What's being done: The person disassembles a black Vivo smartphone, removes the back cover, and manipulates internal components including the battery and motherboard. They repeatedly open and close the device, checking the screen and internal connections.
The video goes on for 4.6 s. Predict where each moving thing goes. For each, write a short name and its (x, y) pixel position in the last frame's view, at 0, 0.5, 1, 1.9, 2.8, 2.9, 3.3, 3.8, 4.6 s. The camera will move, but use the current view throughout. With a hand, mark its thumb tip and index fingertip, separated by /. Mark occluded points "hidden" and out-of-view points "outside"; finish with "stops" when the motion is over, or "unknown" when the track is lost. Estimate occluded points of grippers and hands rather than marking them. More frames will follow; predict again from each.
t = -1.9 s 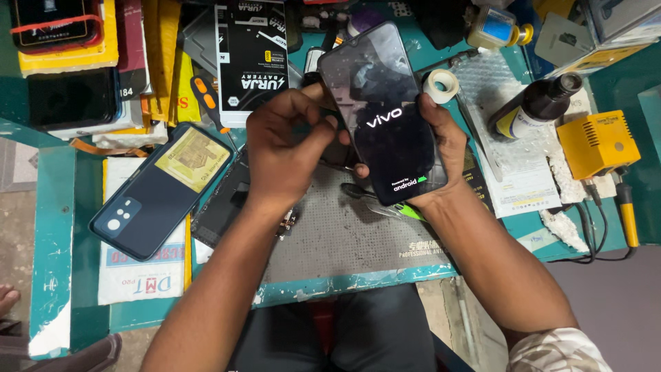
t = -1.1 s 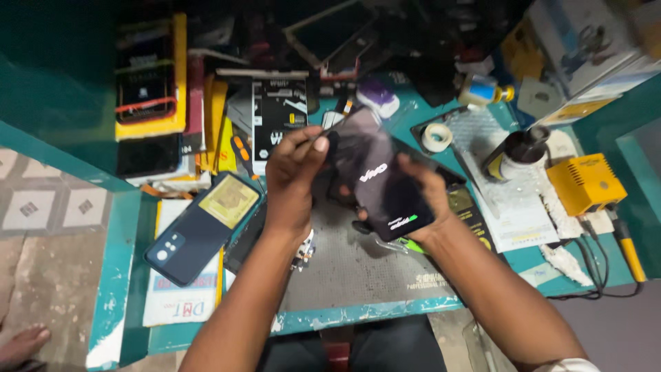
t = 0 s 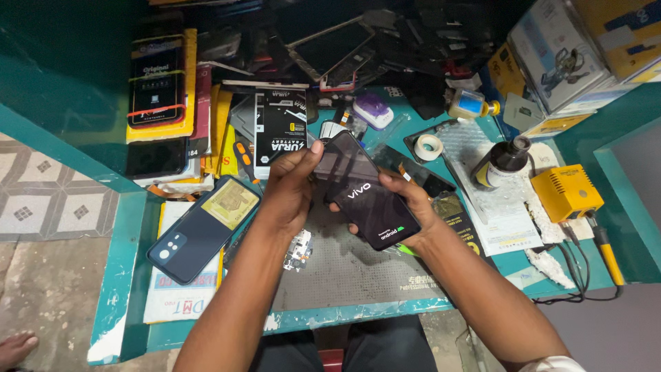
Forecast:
black Vivo smartphone: (362, 191) (362, 190) (362, 179) (365, 175) (365, 177) (365, 177) (369, 176) (373, 178) (375, 177)
left hand: (316, 146)/(332, 158) (316, 145)/(333, 159) (299, 140)/(320, 169) (310, 149)/(333, 159) (310, 155)/(331, 159) (310, 154)/(330, 161) (313, 150)/(331, 159) (315, 150)/(334, 157) (317, 149)/(336, 158)
right hand: (384, 173)/(341, 168) (385, 172)/(341, 164) (398, 165)/(356, 161) (401, 160)/(354, 159) (402, 161)/(360, 160) (402, 161)/(364, 160) (404, 160)/(358, 155) stops

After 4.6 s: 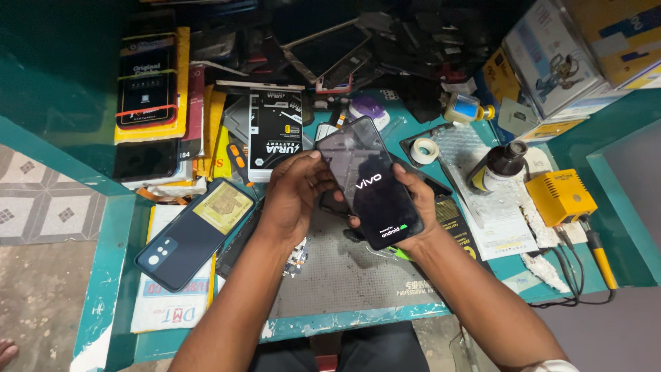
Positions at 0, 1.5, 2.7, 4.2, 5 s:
left hand: (313, 155)/(332, 164) (316, 151)/(337, 157) (315, 148)/(335, 154) (315, 149)/(332, 152) (307, 146)/(324, 151)
right hand: (398, 165)/(357, 160) (399, 161)/(357, 157) (400, 158)/(355, 161) (400, 158)/(354, 155) (385, 158)/(343, 160)

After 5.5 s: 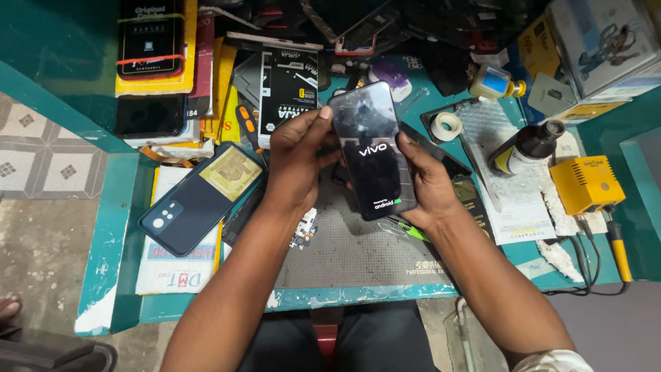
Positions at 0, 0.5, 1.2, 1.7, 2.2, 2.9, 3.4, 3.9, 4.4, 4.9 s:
left hand: (326, 113)/(343, 119) (324, 114)/(339, 119) (325, 117)/(338, 124) outside unknown
right hand: (405, 134)/(367, 133) (402, 134)/(366, 139) (405, 135)/(356, 139) (402, 135)/(355, 128) (410, 127)/(360, 121) (404, 123)/(353, 124) stops

